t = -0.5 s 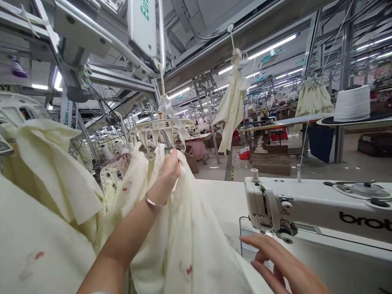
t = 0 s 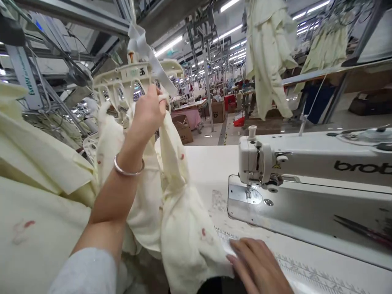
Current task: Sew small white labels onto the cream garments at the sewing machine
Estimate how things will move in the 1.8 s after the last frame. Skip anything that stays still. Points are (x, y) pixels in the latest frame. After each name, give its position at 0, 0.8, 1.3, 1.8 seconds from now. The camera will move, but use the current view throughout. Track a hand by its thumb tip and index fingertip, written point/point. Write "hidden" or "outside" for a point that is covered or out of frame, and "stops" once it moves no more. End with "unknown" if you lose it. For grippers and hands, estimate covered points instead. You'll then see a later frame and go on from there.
cream garment with pink print: (187, 216) (194, 203) (192, 203) (213, 235)
left hand: (165, 103)/(165, 97) (187, 180)/(190, 173) (172, 218)/(179, 218) (219, 160)/(212, 160)
right hand: (228, 256)/(228, 246) (267, 257)/(260, 238) (236, 275)/(218, 269) outside

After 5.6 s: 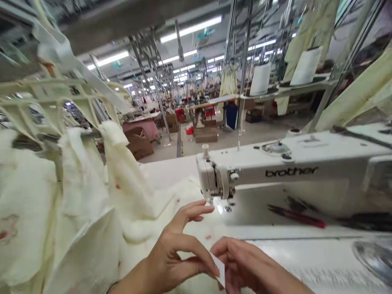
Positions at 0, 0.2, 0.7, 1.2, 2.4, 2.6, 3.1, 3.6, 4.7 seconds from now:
cream garment with pink print: (150, 220) (150, 220) (150, 220) (167, 209) (173, 205) stops
small white label: (219, 270) (210, 269) (211, 250) hidden (219, 222) stops
left hand: (217, 269)/(218, 280) (207, 276)/(208, 256) (212, 240)/(205, 247) (204, 209)/(203, 212) (212, 219)/(212, 225) (212, 220)/(211, 226) (212, 220)/(211, 225) (212, 219)/(211, 223) (214, 249)/(222, 228)
right hand: (222, 245)/(216, 275) (207, 250)/(215, 267) (215, 242)/(221, 263) (230, 258)/(219, 243) (235, 236)/(225, 227) stops

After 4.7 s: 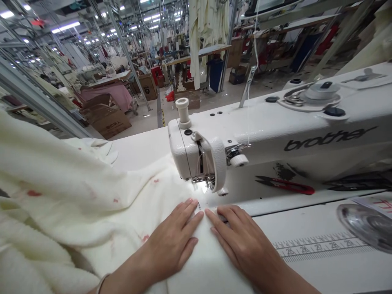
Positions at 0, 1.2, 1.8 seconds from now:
small white label: (200, 208) (191, 195) (194, 190)
left hand: (194, 237)/(204, 213) (184, 221)/(196, 202) (183, 218)/(194, 197)
right hand: (218, 224)/(208, 211) (215, 180)/(199, 179) (219, 205)/(197, 194)

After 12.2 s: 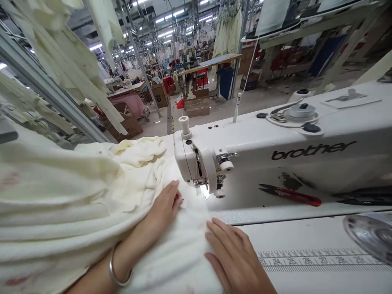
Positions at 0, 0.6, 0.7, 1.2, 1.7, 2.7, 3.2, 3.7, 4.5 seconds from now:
cream garment with pink print: (113, 208) (123, 204) (124, 204) (125, 203) (120, 207) (121, 205) (124, 202) (125, 198) (128, 198)
small white label: (183, 203) (200, 205) (200, 205) (199, 205) (198, 205) (199, 208) (198, 208) (196, 195) (197, 193)
left hand: (181, 196)/(185, 193) (196, 204)/(196, 206) (196, 203)/(196, 207) (195, 202)/(195, 206) (183, 214)/(191, 202) (185, 228)/(204, 212) (184, 227)/(202, 210) (183, 214)/(197, 202) (184, 213)/(197, 200)
right hand: (212, 245)/(203, 236) (210, 226)/(205, 210) (210, 226)/(205, 210) (210, 227)/(205, 211) (210, 225)/(207, 211) (210, 225)/(207, 211) (219, 207)/(212, 203) unknown

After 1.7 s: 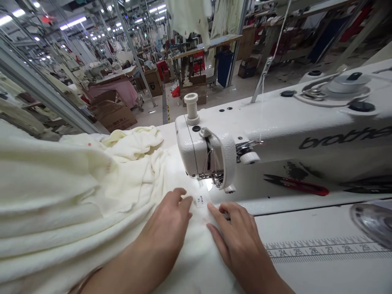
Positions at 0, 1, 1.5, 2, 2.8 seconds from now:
cream garment with pink print: (113, 207) (115, 205) (119, 200) (120, 196) (123, 195)
small white label: (201, 200) (202, 202) (200, 203) (197, 189) (199, 186)
left hand: (185, 210)/(193, 197) (187, 224)/(208, 206) (186, 222)/(206, 205) (184, 209)/(199, 196) (185, 208)/(199, 194)
right hand: (215, 221)/(210, 205) (215, 220)/(211, 205) (225, 202)/(215, 196) unknown

